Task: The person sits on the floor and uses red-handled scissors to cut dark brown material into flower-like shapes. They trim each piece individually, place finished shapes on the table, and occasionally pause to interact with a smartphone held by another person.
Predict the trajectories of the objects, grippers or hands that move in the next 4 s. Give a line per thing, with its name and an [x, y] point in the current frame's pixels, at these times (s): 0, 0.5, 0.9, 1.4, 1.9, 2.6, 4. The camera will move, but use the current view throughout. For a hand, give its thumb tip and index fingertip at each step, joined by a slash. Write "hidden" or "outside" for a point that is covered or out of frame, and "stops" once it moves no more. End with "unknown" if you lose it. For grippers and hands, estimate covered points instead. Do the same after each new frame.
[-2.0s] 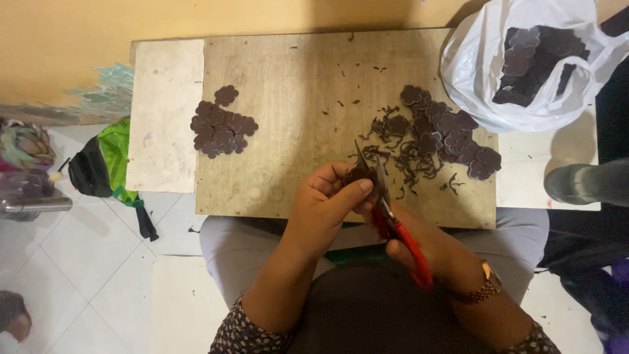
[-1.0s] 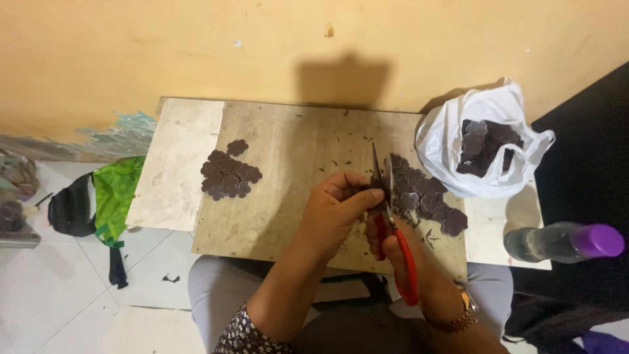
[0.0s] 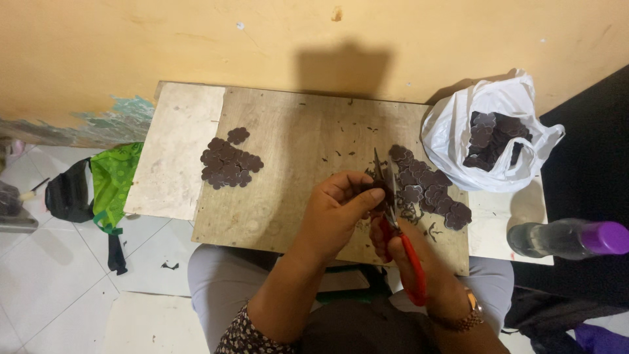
red-handled scissors: [395, 225] [394, 222] [394, 228] [383, 240] [382, 239] [381, 236] [380, 233]
dark brown flower-shaped piece: [376, 190] [379, 188] [364, 190] [350, 193] stops
left hand: [376, 192]/[378, 187] [378, 190]/[377, 184] [364, 196]/[366, 190] [354, 202]/[346, 172] [356, 202]/[349, 181] [361, 198]/[357, 188] [359, 197]/[355, 187]
right hand: [396, 239]/[372, 241] [390, 229]/[374, 236] [393, 245]/[371, 233] [379, 258]/[360, 247] [380, 251]/[363, 251] [377, 247]/[360, 241] [378, 247]/[361, 235]

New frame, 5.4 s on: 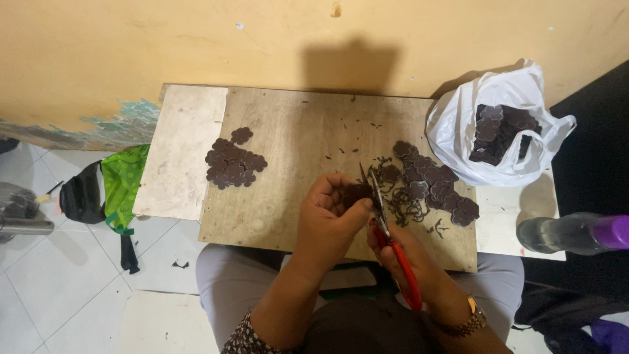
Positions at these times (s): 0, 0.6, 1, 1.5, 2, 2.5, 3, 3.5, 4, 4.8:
left hand: [367, 202]/[358, 187] [367, 203]/[359, 189] [366, 203]/[360, 187] [369, 204]/[362, 185] [368, 206]/[360, 186] [366, 206]/[357, 184] [367, 209]/[359, 189] [358, 202]/[354, 185] [361, 202]/[351, 181] [361, 206]/[344, 183]
right hand: [384, 249]/[370, 245] [388, 256]/[367, 237] [388, 251]/[373, 249] [390, 255]/[365, 248] [384, 258]/[368, 244] [386, 254]/[376, 253] [388, 262]/[371, 251] [394, 260]/[369, 245] [381, 262]/[366, 238] [388, 260]/[375, 254]

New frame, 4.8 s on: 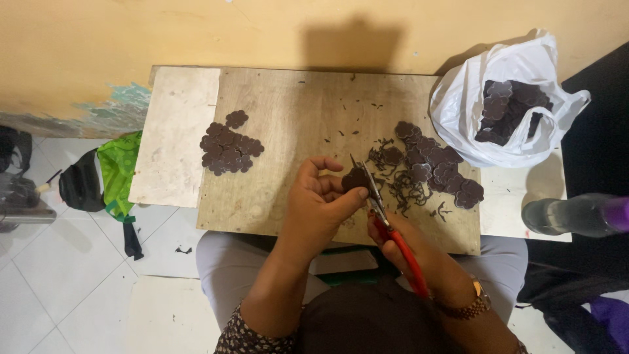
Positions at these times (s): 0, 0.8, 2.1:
dark brown flower-shaped piece: [356, 181] [358, 188] [367, 188]
left hand: [360, 190]/[341, 166] [361, 199]/[343, 174] [370, 195]/[371, 194]

